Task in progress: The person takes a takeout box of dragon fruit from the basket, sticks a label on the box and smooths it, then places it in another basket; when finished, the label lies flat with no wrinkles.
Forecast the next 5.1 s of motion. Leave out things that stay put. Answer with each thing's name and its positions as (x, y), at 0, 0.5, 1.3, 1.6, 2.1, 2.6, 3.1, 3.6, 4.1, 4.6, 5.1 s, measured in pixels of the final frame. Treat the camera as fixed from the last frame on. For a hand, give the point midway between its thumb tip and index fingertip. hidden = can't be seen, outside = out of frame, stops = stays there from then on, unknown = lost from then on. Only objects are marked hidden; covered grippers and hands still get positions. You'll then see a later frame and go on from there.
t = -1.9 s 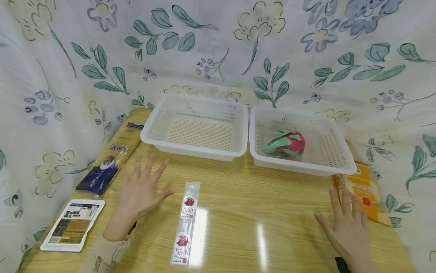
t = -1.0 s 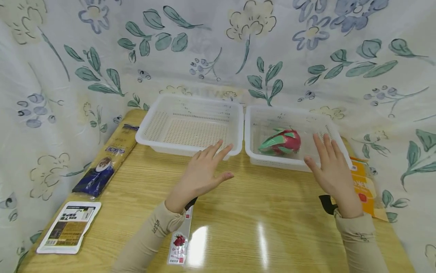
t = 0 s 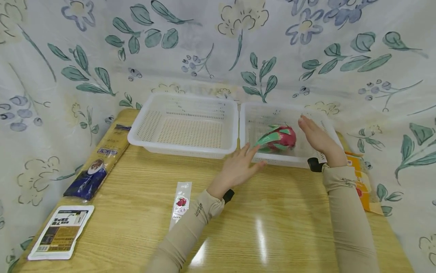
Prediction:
clear plastic box of dragon fruit: (278, 138) (278, 138) (278, 138) (278, 138) (279, 137) (279, 137) (282, 132) (290, 128) (293, 126) (271, 134) (239, 170)
left hand: (259, 152) (257, 149) (256, 150) (257, 150) (258, 150) (258, 150) (256, 145) (254, 137) (249, 131) (228, 127) (203, 164)
right hand: (296, 117) (294, 112) (296, 121) (295, 127) (296, 132) (299, 130) (305, 127) (317, 124) (326, 126) (306, 135) (273, 165)

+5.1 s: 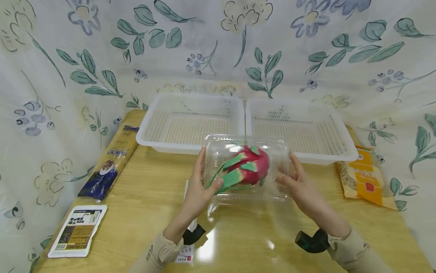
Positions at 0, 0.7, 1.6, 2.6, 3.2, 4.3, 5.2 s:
clear plastic box of dragon fruit: (246, 168) (243, 191) (240, 197) stops
red and white dragon fruit label: (191, 206) (191, 206) hidden (184, 209) (179, 203) (183, 204) (185, 209)
long label backing strip: (189, 226) (189, 226) (189, 226) (183, 227) (177, 217) (182, 211) (182, 206)
left hand: (210, 163) (213, 185) (195, 189) (180, 210) (177, 201) (176, 199) (172, 200)
right hand: (281, 162) (272, 186) (271, 192) (284, 198) (251, 178) (178, 191) (181, 203)

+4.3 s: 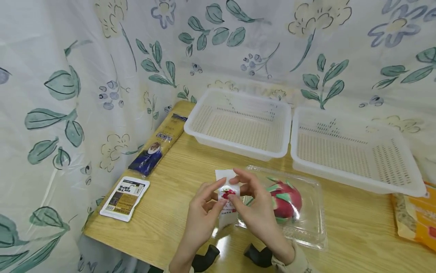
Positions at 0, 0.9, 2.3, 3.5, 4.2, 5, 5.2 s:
red and white dragon fruit label: (228, 197) (228, 202) (269, 201) (290, 194) (286, 195) (285, 194) (286, 200)
long label backing strip: (228, 203) (226, 198) (214, 201) (220, 196) stops
left hand: (223, 190) (217, 191) (209, 182) (275, 198) (270, 199) (272, 200) (275, 197)
right hand: (226, 183) (229, 195) (277, 190) (285, 179) (277, 180) stops

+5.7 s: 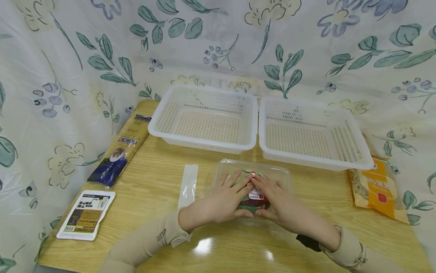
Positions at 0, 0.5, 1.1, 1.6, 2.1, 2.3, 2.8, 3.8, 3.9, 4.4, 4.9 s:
clear plastic box of dragon fruit: (251, 192) (251, 192) (251, 192) (252, 195) (252, 193) (251, 193) (244, 179) (230, 130) (227, 126) (220, 117) (224, 111)
red and white dragon fruit label: (255, 191) (255, 189) (255, 189) (256, 190) (255, 187) (255, 186) (248, 172) (235, 119) (233, 116) (226, 105) (229, 100)
left hand: (250, 199) (244, 211) (236, 193) (226, 189) (226, 186) (225, 185) (215, 171) (190, 122) (186, 119) (170, 121) (175, 131)
right hand: (248, 194) (251, 210) (268, 196) (281, 194) (281, 191) (282, 190) (280, 178) (268, 131) (266, 127) (257, 114) (257, 110)

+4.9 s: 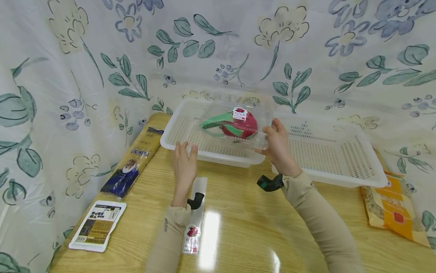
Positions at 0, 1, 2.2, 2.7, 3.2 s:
clear plastic box of dragon fruit: (234, 124) (219, 127) (218, 133) stops
red and white dragon fruit label: (240, 114) (221, 116) (220, 127) stops
right hand: (267, 124) (243, 120) (241, 131) (243, 135) (240, 133)

